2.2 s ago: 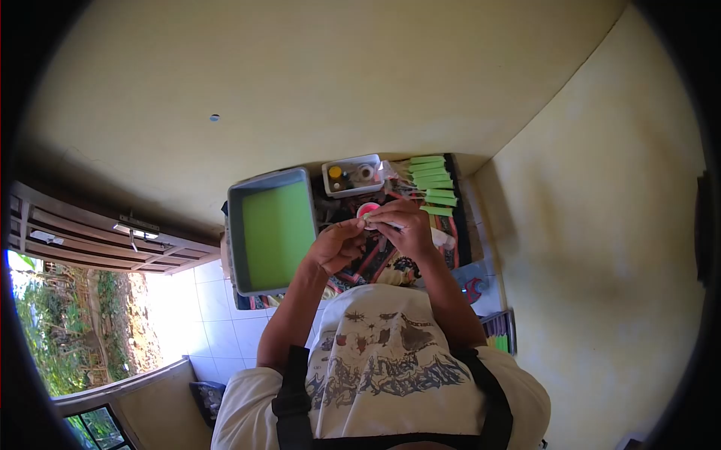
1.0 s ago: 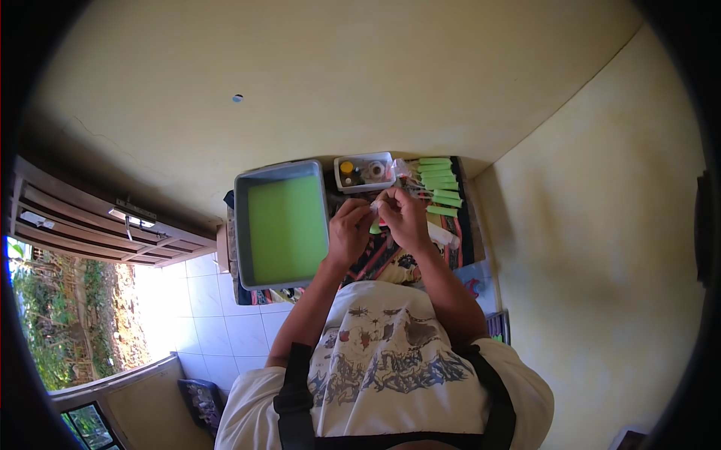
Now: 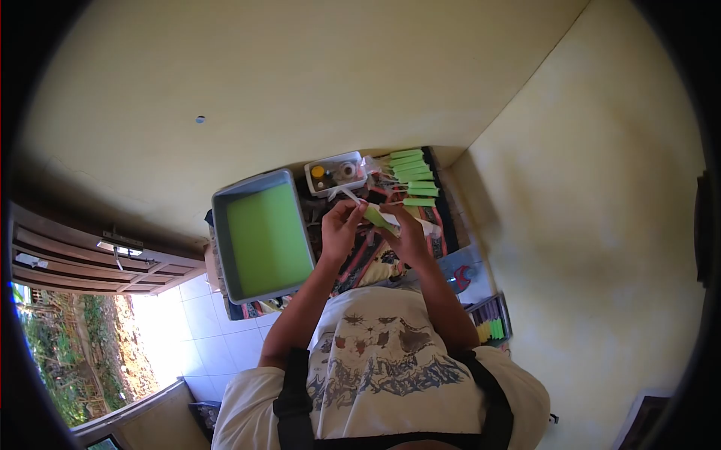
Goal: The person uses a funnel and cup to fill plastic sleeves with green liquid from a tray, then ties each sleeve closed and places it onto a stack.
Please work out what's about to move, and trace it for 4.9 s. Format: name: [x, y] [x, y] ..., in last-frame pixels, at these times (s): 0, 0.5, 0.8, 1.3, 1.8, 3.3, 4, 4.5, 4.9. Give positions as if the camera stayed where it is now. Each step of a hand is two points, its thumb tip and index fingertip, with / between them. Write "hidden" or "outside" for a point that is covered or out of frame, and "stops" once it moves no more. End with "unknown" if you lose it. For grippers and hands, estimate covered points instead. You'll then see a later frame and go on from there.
pink plastic funnel: [356, 211] [356, 211] [356, 211] [356, 211] [356, 211] [356, 211] [357, 210] [358, 207] [386, 180]
plastic sleeve: [377, 218] [433, 197] [428, 198] [426, 200] stops
plastic sleeve: hidden hidden hidden hidden hidden [377, 210] [337, 227] [340, 234] [345, 233]
left hand: [362, 207]/[364, 208] [410, 192]/[404, 179] [415, 197]/[415, 190] [414, 210]/[417, 197] [412, 215]/[414, 197] [347, 214]/[353, 202] [337, 219]/[332, 212] [341, 227]/[335, 225] [348, 224]/[343, 220]
right hand: [381, 230]/[382, 206] [444, 205]/[442, 195] [439, 196]/[436, 189] [434, 203]/[429, 191] [432, 205]/[430, 189] [386, 202]/[389, 197] [359, 226]/[361, 210] [366, 218]/[366, 213] [409, 191]/[410, 184]

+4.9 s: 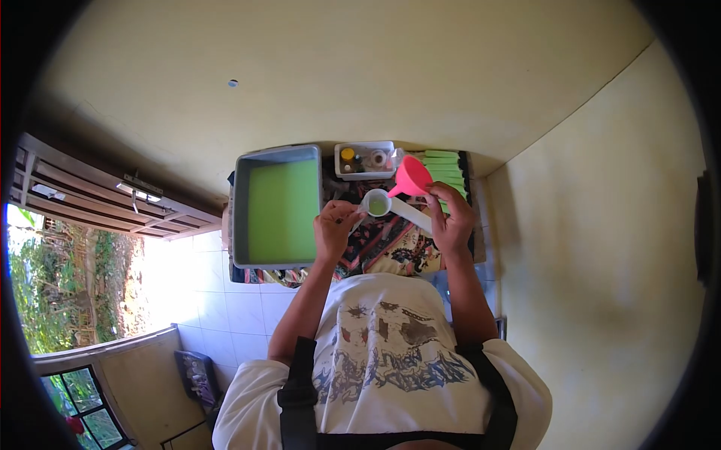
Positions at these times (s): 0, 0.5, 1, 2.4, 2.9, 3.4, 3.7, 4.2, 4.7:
pink plastic funnel: [411, 178] [395, 181] [391, 186] [376, 193] [358, 184] [323, 208] [290, 217] [247, 216] [236, 216]
white plastic cup: [376, 204] [376, 204] [376, 204] [376, 204] [376, 204] [376, 203] [365, 194] [292, 198] [292, 202]
plastic sleeve: [356, 223] [362, 221] [363, 225] [366, 223] [346, 228] [325, 233] hidden hidden hidden
left hand: [362, 215]/[358, 209] [368, 216]/[363, 209] [370, 221]/[365, 215] [370, 219]/[364, 210] [361, 203]/[341, 178] [333, 222]/[316, 199] [299, 230]/[273, 210] [245, 228]/[220, 211] [232, 228]/[206, 212]
right hand: [429, 195]/[431, 188] [416, 202]/[417, 194] [413, 209]/[414, 201] [391, 212]/[388, 203] [376, 207]/[372, 198] [374, 217]/[390, 185] [358, 204]/[375, 173] [298, 200]/[281, 184] [296, 203]/[280, 195]

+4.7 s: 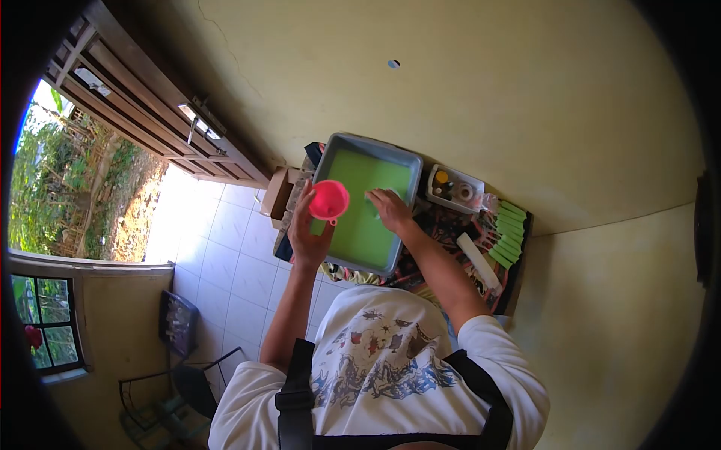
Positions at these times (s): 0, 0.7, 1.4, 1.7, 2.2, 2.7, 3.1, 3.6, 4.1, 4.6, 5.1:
pink plastic funnel: [329, 200] [366, 202] [499, 208] [505, 210] [506, 207] [503, 206] [502, 207] [482, 207] [465, 215] [480, 231] [471, 231]
white plastic cup: [374, 202] [421, 189] [540, 201] [543, 199] [545, 197] [544, 197] [544, 198] [493, 218] [452, 231] stops
plastic sleeve: hidden hidden [490, 233] [495, 236] [494, 238] [490, 237] [486, 239] [470, 239] [459, 244] stops
left hand: [332, 216]/[314, 189] [366, 219]/[354, 186] [491, 226]/[495, 181] [497, 226]/[501, 183] [498, 224]/[503, 181] [494, 224]/[498, 181] [491, 225]/[495, 181] [470, 225]/[470, 183] [454, 234]/[444, 187] [462, 244]/[456, 199] [465, 235]/[463, 205]
right hand: [381, 207]/[368, 192] [419, 207]/[442, 169] [538, 219]/[564, 184] [541, 217]/[566, 185] [544, 215]/[570, 182] [542, 216]/[567, 183] [539, 218]/[570, 184] [484, 228]/[517, 204] [441, 243]/[467, 218] [468, 251]/[502, 202] [461, 236]/[485, 214]

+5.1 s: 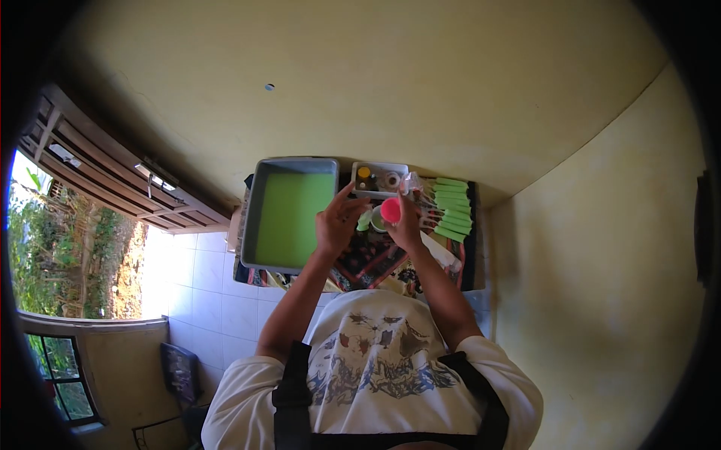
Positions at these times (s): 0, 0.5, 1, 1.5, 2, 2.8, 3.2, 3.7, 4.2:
plastic sleeve: [364, 220] [368, 223] [371, 210] [377, 216] [392, 223] [437, 227] [450, 231] [432, 242] [423, 249]
left hand: [363, 209]/[352, 182] [365, 207]/[359, 185] [371, 215]/[374, 198] [382, 216]/[385, 210] [397, 218]/[396, 209] [423, 223]/[429, 228] [444, 239]/[437, 239] [429, 227]/[421, 225] [411, 222]/[407, 217]
right hand: [385, 219]/[399, 190] [377, 221]/[387, 196] [370, 199]/[368, 197] [386, 201]/[383, 204] [410, 201]/[405, 201] [463, 254]/[457, 253] [454, 219]/[449, 214] [425, 226]/[419, 221] [413, 226]/[415, 220]

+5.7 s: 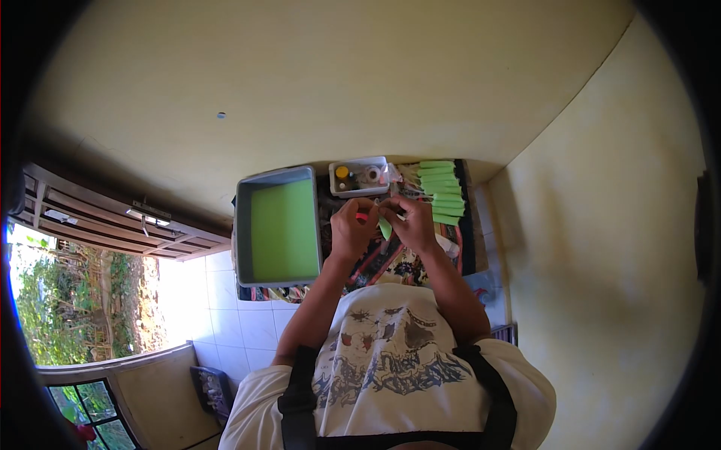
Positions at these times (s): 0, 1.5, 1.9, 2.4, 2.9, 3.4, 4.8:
plastic sleeve: [385, 228] [357, 233] [349, 240] [342, 251] [361, 255] [431, 215] [441, 221]
left hand: [373, 210]/[371, 206] [359, 202]/[362, 211] [354, 210]/[358, 221] [342, 219]/[349, 232] [366, 224]/[373, 240] [410, 198]/[420, 198] [373, 225]/[377, 208]
right hand: [380, 211]/[382, 204] [365, 189]/[364, 187] [367, 192]/[364, 191] [369, 190]/[367, 189] [402, 189]/[397, 186] [430, 219]/[433, 198] [421, 237]/[420, 217]

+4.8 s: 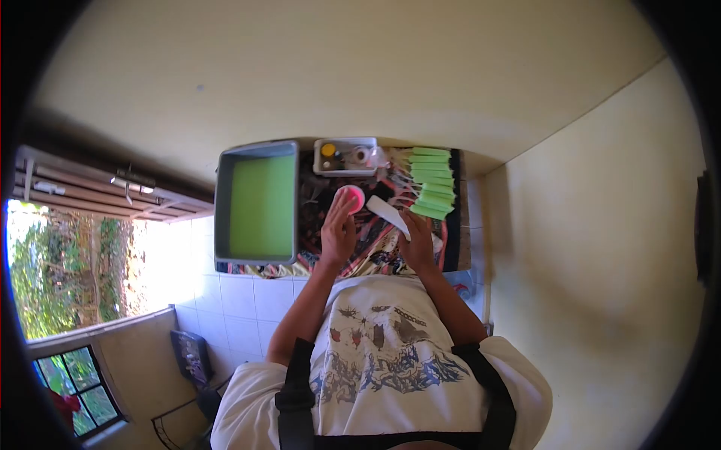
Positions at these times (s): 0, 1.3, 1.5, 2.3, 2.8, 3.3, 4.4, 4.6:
pink plastic funnel: [351, 199] [351, 199] [351, 199] [351, 199] [348, 199] [349, 193] [309, 194] [312, 188]
plastic sleeve: [390, 216] [377, 207] [377, 205] [323, 217] [298, 221] [297, 226] stops
left hand: [349, 216]/[355, 198] [326, 229]/[336, 217] [325, 231]/[337, 221] [315, 218]/[316, 202] [293, 221]/[288, 206] [294, 216]/[292, 207] stops
right hand: [401, 231]/[403, 210] [375, 212]/[378, 208] [376, 209]/[378, 208] [325, 216]/[326, 207] [345, 218]/[348, 207] [350, 207]/[352, 202] [318, 218]/[319, 209] [318, 214]/[319, 205]

